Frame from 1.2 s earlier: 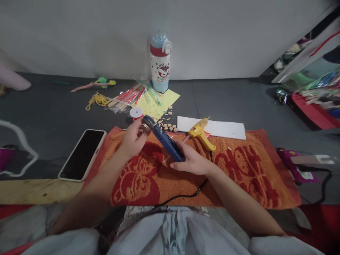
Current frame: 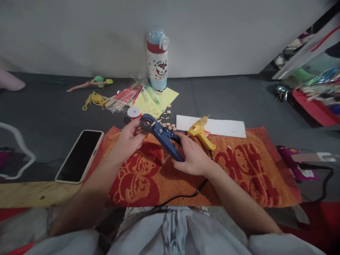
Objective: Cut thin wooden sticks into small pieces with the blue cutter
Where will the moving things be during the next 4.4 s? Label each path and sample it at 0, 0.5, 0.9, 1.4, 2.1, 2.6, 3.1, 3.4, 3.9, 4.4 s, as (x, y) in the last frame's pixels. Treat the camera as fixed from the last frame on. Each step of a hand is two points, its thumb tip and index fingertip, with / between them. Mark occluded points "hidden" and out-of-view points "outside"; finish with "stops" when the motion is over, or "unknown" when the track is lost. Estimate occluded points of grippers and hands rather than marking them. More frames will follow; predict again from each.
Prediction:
blue cutter: (163, 136) (163, 136) (166, 136) (168, 142) (165, 135) stops
left hand: (153, 131)/(150, 126) (152, 130)/(151, 125) (146, 129)/(147, 128) (146, 129)/(146, 131) (146, 129)/(146, 136) (147, 131)/(147, 136) (146, 129)/(148, 132) stops
right hand: (174, 160)/(172, 135) (175, 160)/(172, 135) (171, 163)/(169, 140) (176, 170)/(166, 152) (175, 159)/(174, 133) (174, 161)/(171, 135) (173, 161)/(170, 136) (173, 161)/(171, 134) (172, 161)/(170, 137) (170, 160)/(169, 139)

